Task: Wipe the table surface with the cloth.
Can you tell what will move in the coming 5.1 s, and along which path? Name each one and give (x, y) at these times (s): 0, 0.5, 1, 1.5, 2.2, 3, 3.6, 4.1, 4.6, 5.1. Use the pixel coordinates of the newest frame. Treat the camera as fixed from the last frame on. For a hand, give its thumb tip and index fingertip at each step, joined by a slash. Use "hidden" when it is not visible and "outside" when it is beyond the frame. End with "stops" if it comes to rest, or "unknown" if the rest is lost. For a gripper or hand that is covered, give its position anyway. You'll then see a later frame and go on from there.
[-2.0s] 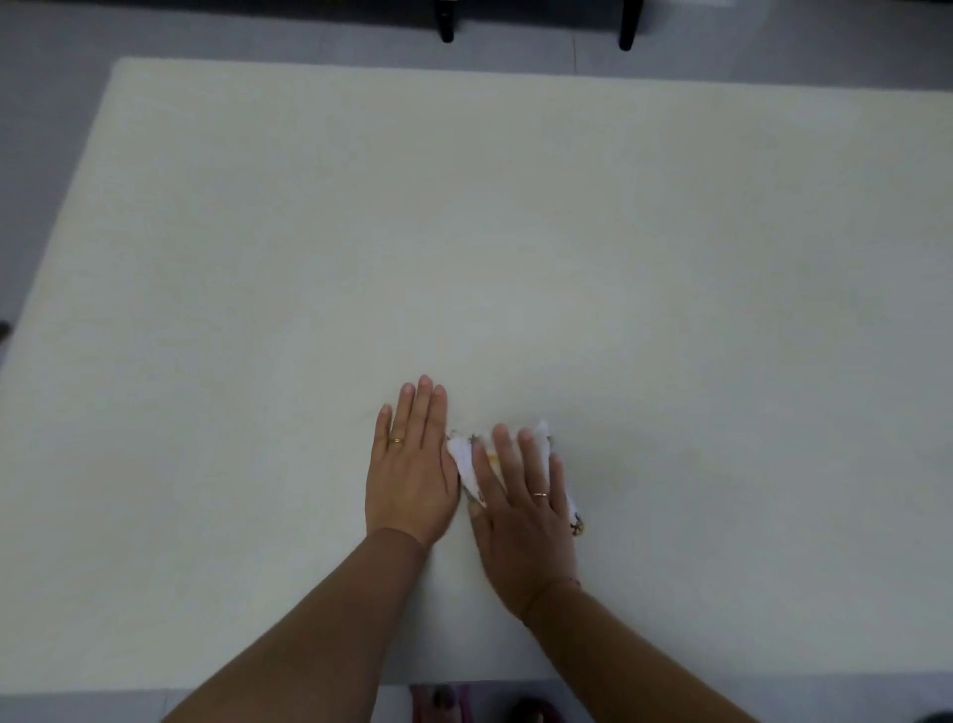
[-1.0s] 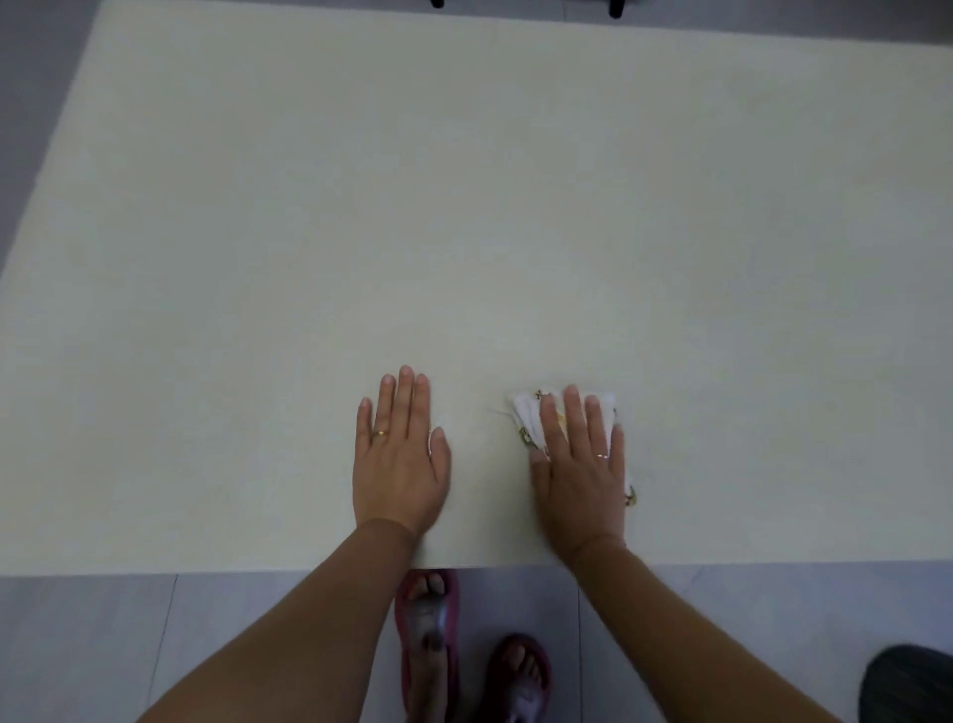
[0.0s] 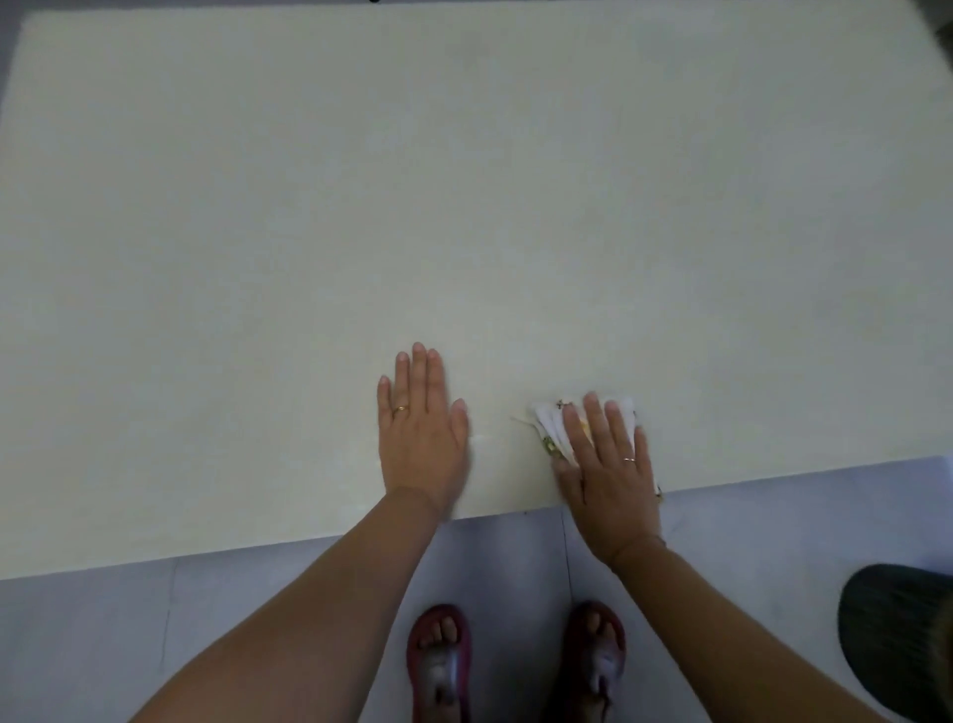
white patterned cloth: (596, 444) (655, 434) (662, 403) (642, 382) (591, 351) (584, 286) (615, 243) (582, 214) (547, 201) (532, 181)
left hand: (452, 397)/(424, 350) (502, 414)/(474, 368) (503, 412)/(473, 365) (502, 412)/(474, 365) (501, 346)/(475, 307) (487, 329)/(465, 290) (486, 328)/(462, 291) (478, 253)/(443, 218) (475, 257)/(443, 222) (475, 258)/(444, 229)
right hand: (562, 460)/(568, 411) (625, 449)/(630, 398) (626, 417)/(632, 370) (610, 394)/(614, 348) (556, 355)/(570, 312) (559, 300)/(557, 259) (586, 249)/(598, 210) (554, 229)/(558, 191) (532, 222)/(523, 184) (519, 200)/(511, 160)

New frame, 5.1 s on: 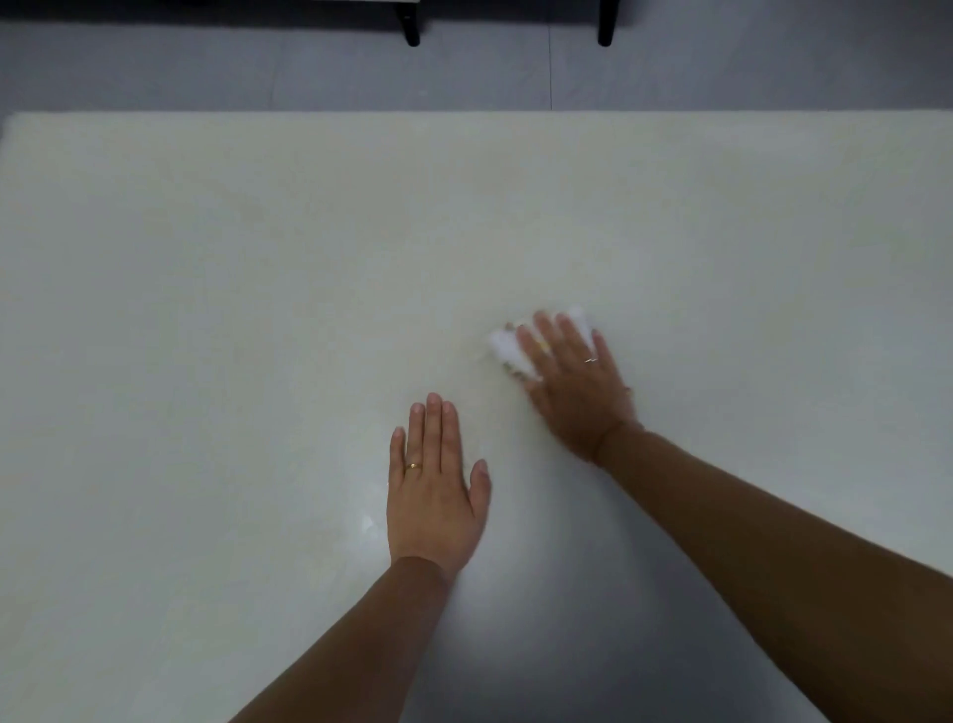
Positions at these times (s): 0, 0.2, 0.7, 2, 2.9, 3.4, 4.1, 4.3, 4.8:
white patterned cloth: (554, 353) (575, 347) (595, 285) (517, 232) (525, 171) (595, 142) (607, 154) (581, 196) (639, 262)
left hand: (474, 459)/(442, 408) (476, 454)/(443, 403) (470, 333)/(435, 287) (466, 250)/(440, 210) (487, 254)/(452, 212) (520, 248)/(484, 201) (520, 249)/(484, 204) (523, 255)/(482, 208) (580, 350)/(545, 303)
right hand: (536, 375)/(531, 324) (536, 350)/(561, 302) (563, 289)/(583, 246) (492, 255)/(483, 213) (487, 175)/(503, 137) (567, 137)/(585, 108) (576, 158)/(589, 124) (562, 215)/(554, 175) (615, 283)/(610, 241)

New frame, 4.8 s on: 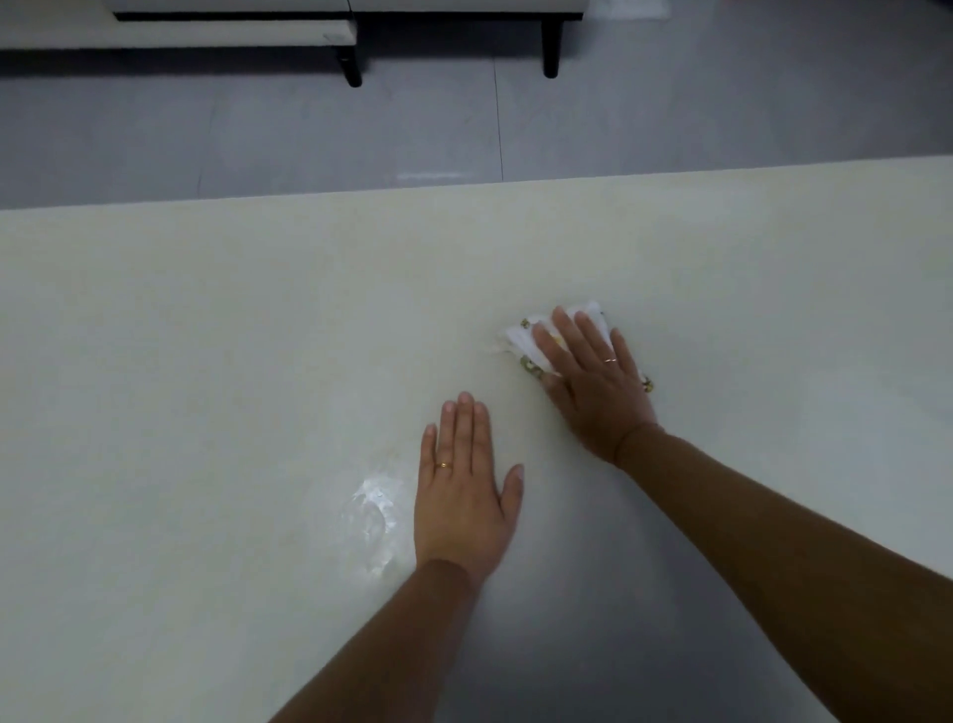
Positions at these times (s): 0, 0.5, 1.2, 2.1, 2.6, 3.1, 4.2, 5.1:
white patterned cloth: (575, 349) (610, 431) (641, 534) outside outside outside outside outside
left hand: (512, 460)/(474, 404) (511, 463)/(474, 404) (523, 601)/(488, 530) outside/(529, 647) outside/(526, 690) outside/(527, 697) outside outside/(604, 691)
right hand: (551, 373)/(543, 326) (581, 455)/(578, 399) (597, 542)/(620, 480) outside/(677, 672) outside outside outside outside

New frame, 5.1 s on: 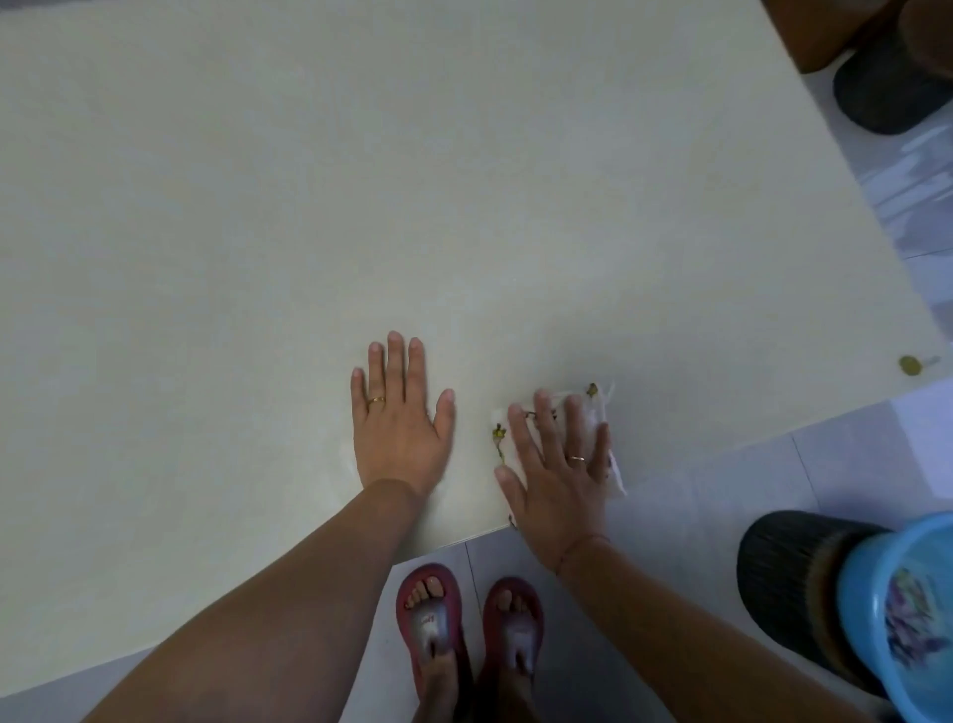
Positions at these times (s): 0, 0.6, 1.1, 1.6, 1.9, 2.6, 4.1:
white patterned cloth: (557, 450) (547, 427) (569, 352) (572, 292) (596, 244) (515, 228) (464, 140)
left hand: (442, 387)/(405, 339) (447, 384)/(407, 335) (475, 318)/(438, 274) (473, 318)/(438, 274) (474, 318)/(438, 274) (455, 261)/(423, 228) (429, 192)/(395, 159)
right hand: (503, 464)/(519, 408) (504, 448)/(493, 396) (526, 360)/(531, 310) (527, 301)/(535, 252) (557, 253)/(559, 210) (476, 240)/(479, 196) (433, 141)/(432, 101)

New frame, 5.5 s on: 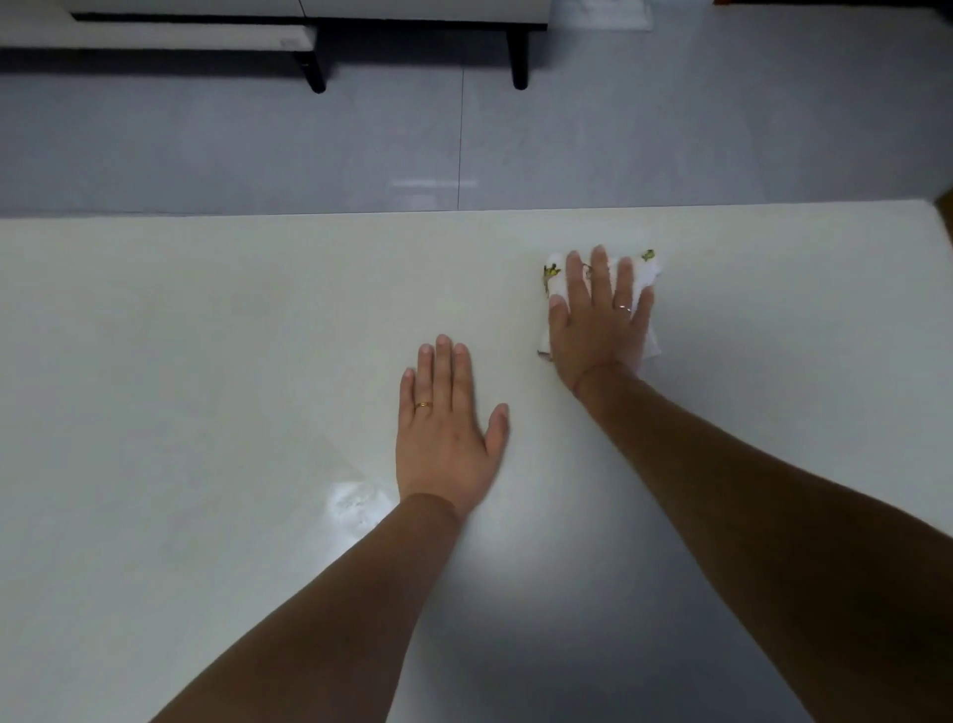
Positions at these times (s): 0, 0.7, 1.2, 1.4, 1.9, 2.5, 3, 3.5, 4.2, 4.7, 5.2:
white patterned cloth: (600, 306) (501, 257) (608, 253) (599, 267) (619, 268) (658, 307) (651, 402) (668, 474) (794, 549) (808, 629) (851, 716)
left hand: (496, 400)/(453, 341) (496, 399)/(453, 341) (496, 401)/(454, 345) (497, 401)/(454, 342) (497, 401)/(454, 342) (499, 406)/(449, 352) (584, 490)/(540, 432) (582, 493)/(537, 433) (590, 506)/(541, 445) (649, 694)/(606, 611) (644, 695)/(605, 608)
right hand: (563, 297)/(582, 253) (461, 258)/(461, 215) (566, 248)/(582, 206) (564, 276)/(557, 230) (578, 267)/(581, 223) (618, 320)/(617, 269) (609, 412)/(614, 354) (622, 489)/(628, 427) (747, 562)/(740, 496) (759, 645)/(753, 568) outside/(786, 645)

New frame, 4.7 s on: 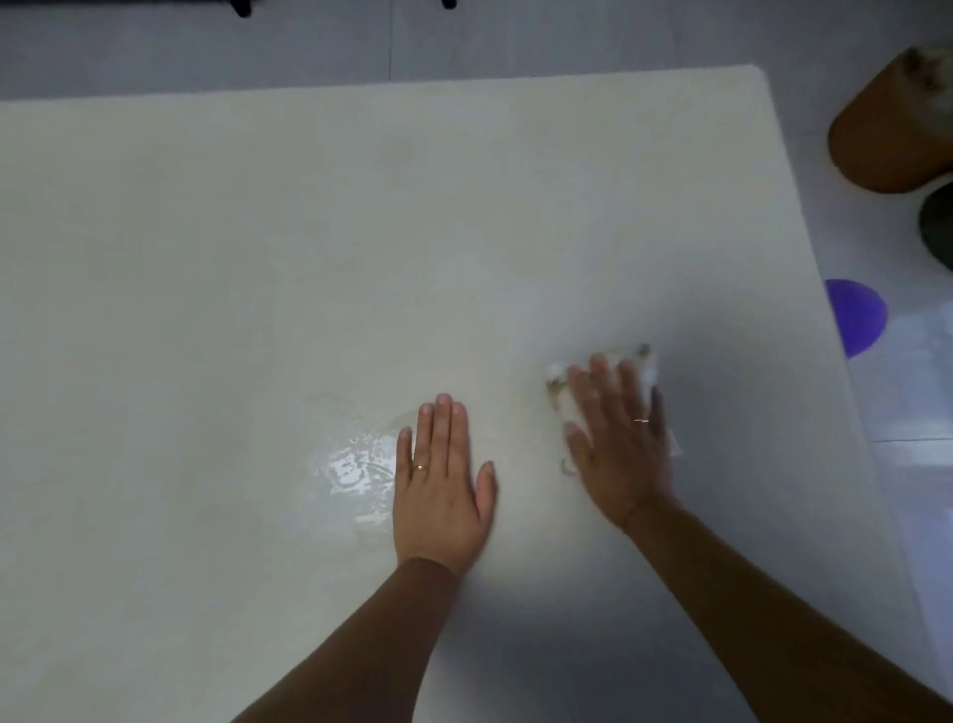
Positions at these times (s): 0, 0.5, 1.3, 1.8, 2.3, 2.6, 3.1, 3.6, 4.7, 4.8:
white patterned cloth: (612, 410) (637, 468) (576, 649) (621, 710) (670, 707) (789, 659) (768, 552) (740, 482) (638, 344) (635, 341)
left hand: (480, 463)/(453, 409) (474, 461)/(450, 404) (494, 624)/(467, 558) (496, 624)/(469, 554) (495, 629)/(466, 559) (514, 621)/(485, 545) (591, 513)/(566, 448) (587, 512)/(566, 450) (565, 351)/(540, 301) (567, 351)/(541, 301)
right hand: (574, 425)/(577, 371) (592, 481)/(597, 426) (533, 678)/(528, 601) outside/(569, 664) outside/(620, 649) (738, 637)/(777, 586) (719, 535)/(761, 492) (691, 466)/(734, 425) (598, 352)/(615, 299) (600, 368)/(589, 316)

